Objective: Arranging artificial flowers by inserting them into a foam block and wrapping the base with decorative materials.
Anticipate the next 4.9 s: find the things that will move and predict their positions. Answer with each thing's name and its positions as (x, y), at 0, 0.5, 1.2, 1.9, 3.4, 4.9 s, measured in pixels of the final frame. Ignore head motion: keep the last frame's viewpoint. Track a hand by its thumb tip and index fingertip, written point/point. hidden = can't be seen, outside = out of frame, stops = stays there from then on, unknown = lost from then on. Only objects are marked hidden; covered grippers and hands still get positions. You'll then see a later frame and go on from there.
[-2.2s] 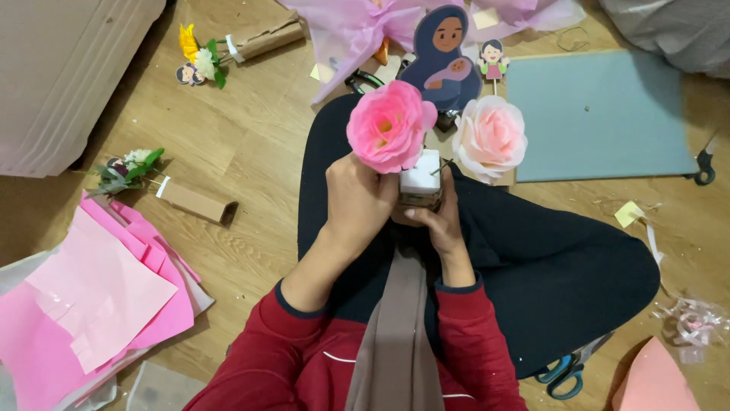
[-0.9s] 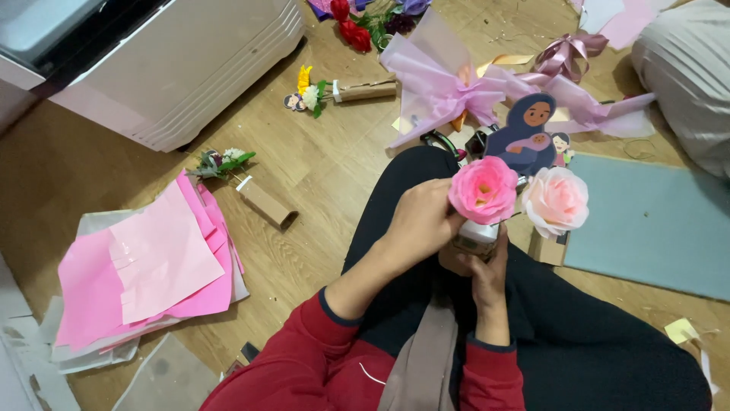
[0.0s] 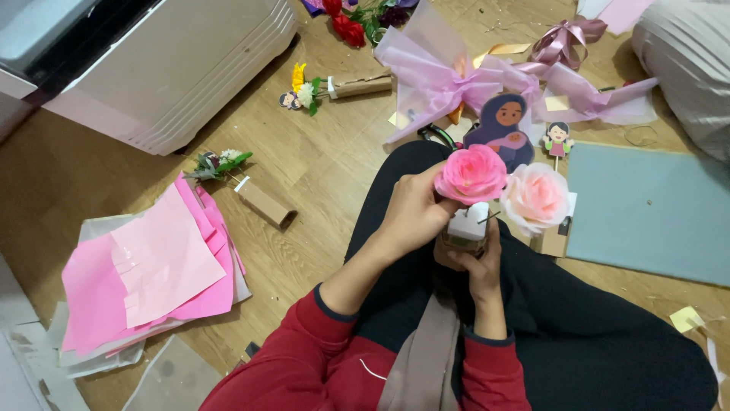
foam block in cardboard sleeve: (465, 227) (460, 240) (472, 230) (461, 251) (463, 250) (474, 260)
bright pink artificial rose: (472, 175) (471, 192) (489, 168) (462, 193) (463, 200) (491, 205)
pale pink artificial rose: (534, 198) (528, 203) (565, 179) (523, 222) (511, 235) (526, 234)
mother and baby cutout on a stick: (501, 128) (491, 133) (532, 113) (512, 151) (491, 164) (533, 177)
left hand: (465, 193)/(467, 181) (472, 203)/(485, 174) (478, 202)/(474, 193) (462, 219)/(461, 214) (459, 220)/(462, 209) (483, 235)/(480, 231)
right hand: (447, 250)/(482, 206) (440, 254)/(475, 212) (454, 243)/(489, 203) (489, 251)/(485, 228) (480, 242)/(475, 241) (499, 244)/(501, 235)

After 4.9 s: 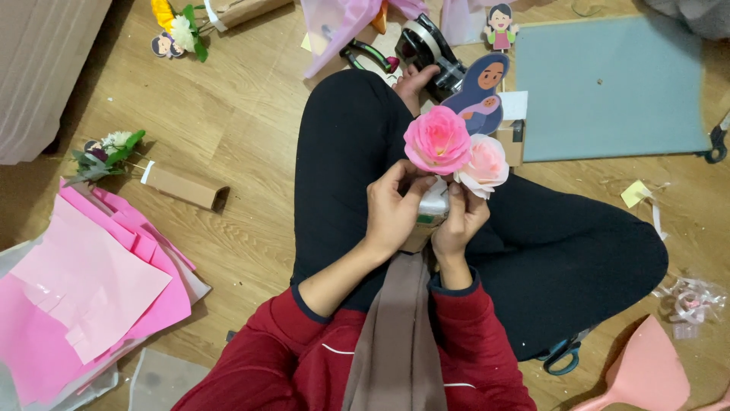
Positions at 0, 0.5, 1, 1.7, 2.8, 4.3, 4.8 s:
foam block in cardboard sleeve: (430, 208) (431, 216) (437, 217) hidden (479, 192) (446, 208) (492, 196)
bright pink artificial rose: (437, 140) (444, 162) (479, 174) (479, 204) (551, 177) (541, 103) (589, 152)
pale pink artificial rose: (481, 164) (488, 195) (509, 219) (500, 261) (550, 234) (507, 169) (581, 202)
mother and baby cutout on a stick: (479, 95) (498, 113) (568, 142) (591, 210) (641, 182) (710, 212) (682, 246)
left hand: (434, 178)/(430, 175) (438, 185)/(436, 174) (445, 185)/(456, 176) (470, 237)/(462, 190) (500, 212)/(492, 161) (474, 210)/(471, 164) (513, 219)/(493, 168)
right hand: (453, 183)/(454, 171) (451, 203)/(464, 191) (450, 205)/(474, 190) (472, 204)/(488, 186) (513, 204)/(517, 197) (532, 200)/(537, 197) (517, 184)/(512, 186)

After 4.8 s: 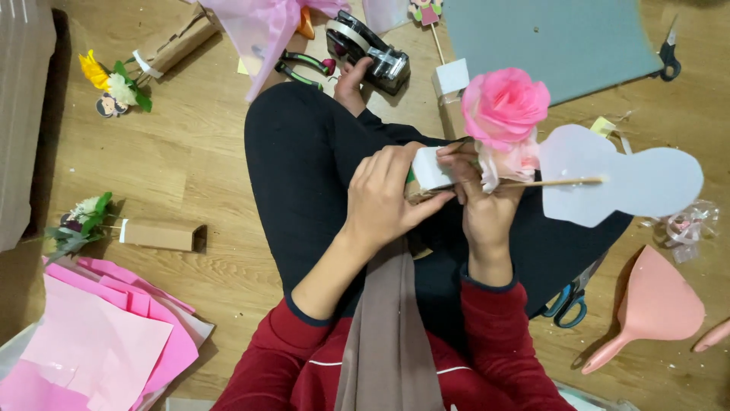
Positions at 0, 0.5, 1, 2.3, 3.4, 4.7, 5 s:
foam block in cardboard sleeve: (428, 175) (442, 187) (419, 187) (415, 168) (441, 199) (428, 185) (428, 181)
bright pink artificial rose: (504, 108) (543, 118) (487, 104) (640, 18) hidden hidden hidden
pale pink artificial rose: (509, 160) (538, 176) (699, 169) (474, 9) stops
mother and baby cutout on a stick: (616, 178) (656, 207) (628, 195) outside (685, 72) (619, 41) (537, 44)
left hand: (453, 192)/(421, 147) (461, 207)/(433, 161) (441, 198)/(408, 163) (426, 181)/(412, 133) (446, 210)/(448, 164) (435, 192)/(420, 153) (434, 184)/(419, 150)
right hand: (452, 156)/(448, 159) (478, 166)/(482, 164) (677, 167)/(643, 155) (585, 52)/(600, 55) (568, 137)/(558, 133) (504, 114)/(486, 127) (458, 125)/(447, 143)

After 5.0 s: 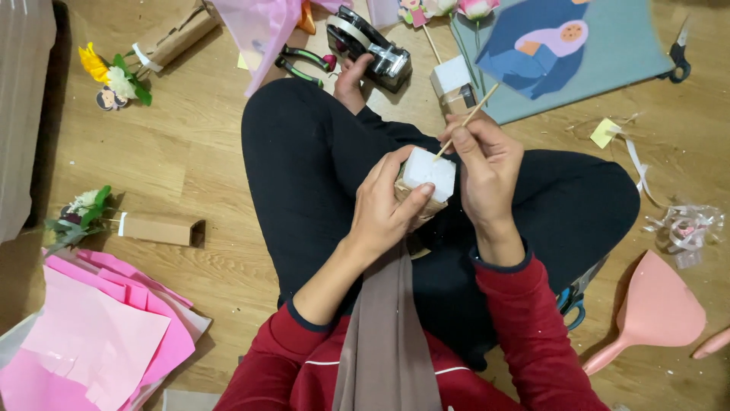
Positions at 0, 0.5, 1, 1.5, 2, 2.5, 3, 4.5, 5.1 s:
foam block in cardboard sleeve: (424, 183) (430, 181) (416, 181) (380, 150) (389, 146) (370, 140) (373, 143) (385, 151) (398, 160)
bright pink artificial rose: hidden hidden hidden hidden hidden (539, 3) outside (550, 21) (459, 39)
mother and baby cutout on a stick: (538, 43) (526, 46) (468, 52) (371, 26) (387, 24) (390, 23) (407, 28) (422, 34) (402, 62)
left hand: (430, 186)/(415, 151) (442, 180)/(418, 147) (424, 164)/(405, 140) (394, 148)/(357, 110) (405, 160)/(372, 117) (392, 162)/(349, 102) (399, 172)/(355, 105) (406, 177)/(372, 111) (417, 183)/(390, 120)
right hand: (455, 126)/(444, 144) (458, 113)/(445, 126) (421, 126)/(411, 139) (509, 71)/(501, 70) (487, 63)/(485, 63) (428, 107)/(429, 104) (416, 110)/(411, 110) (401, 127)/(398, 128) (403, 120)/(403, 139)

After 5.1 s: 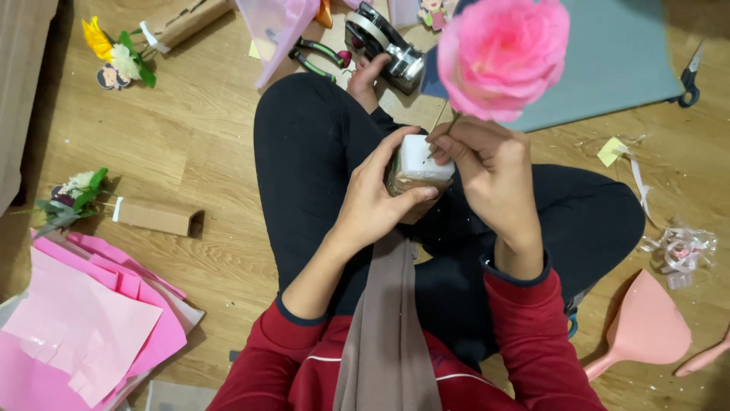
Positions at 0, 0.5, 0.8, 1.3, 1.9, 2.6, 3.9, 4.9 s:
foam block in cardboard sleeve: (421, 169) (425, 167) (431, 168) (420, 163) (425, 180) (440, 193) (408, 182) (412, 168)
bright pink artificial rose: (503, 55) (513, 42) (553, 92) (482, 104) (471, 135) (493, 138) (465, 156) (479, 131)
mother and baby cutout on a stick: (436, 71) (447, 53) (478, 49) (467, 33) (490, 44) (503, 52) (480, 54) (471, 46)
left hand: (439, 193)/(416, 128) (442, 185)/(416, 121) (446, 192)/(422, 126) (443, 185)/(414, 121) (458, 198)/(431, 129) (455, 215)/(446, 141) (433, 210)/(422, 135) (428, 196)/(412, 121)
right hand: (435, 130)/(432, 149) (435, 126)/(431, 142) (475, 122)/(473, 128) (447, 140)/(446, 147) (454, 163)/(461, 153) (462, 154)/(472, 180) (442, 170)/(455, 181) (436, 152)/(431, 152)

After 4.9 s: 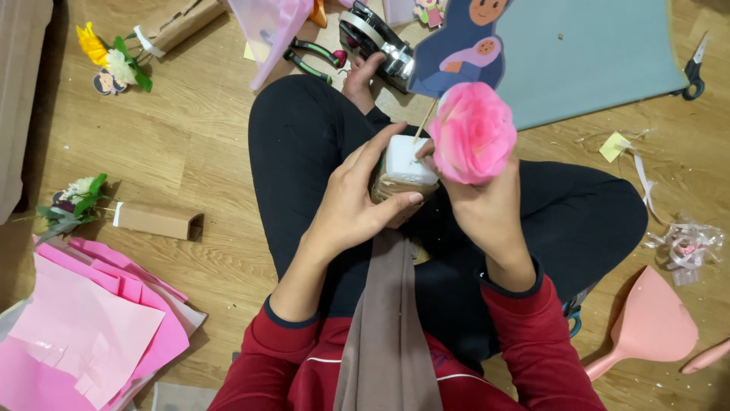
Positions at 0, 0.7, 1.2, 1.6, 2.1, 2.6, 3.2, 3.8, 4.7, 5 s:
foam block in cardboard sleeve: (405, 171) (423, 189) (429, 189) (417, 179) (406, 171) (411, 188) (407, 182) (414, 182) (434, 180) (435, 185)
bright pink artificial rose: (471, 132) (660, 122) (676, 115) (502, 109) (466, 139) (467, 162) (464, 166) (473, 152) (501, 143) (497, 144)
mother and baby cutout on a stick: (461, 46) (512, 78) (517, 83) (482, 48) (466, 53) (494, 71) (487, 70) (477, 58) (490, 51) (492, 51)
left hand: (422, 198)/(404, 123) (431, 214)/(426, 144) (437, 213)/(431, 145) (431, 204)/(417, 130) (425, 194)/(407, 127) (439, 215)/(423, 138) (435, 210)/(419, 136) (435, 202)/(419, 132) (454, 201)/(436, 133) (453, 203)/(438, 137)
right hand: (428, 154)/(423, 154) (535, 146)/(527, 142) (560, 137)/(554, 137) (455, 141)/(435, 156) (434, 160)/(440, 146) (446, 175)/(467, 190) (440, 174)/(461, 174) (459, 193)/(455, 161) (470, 212)/(464, 185) (476, 215)/(469, 187)

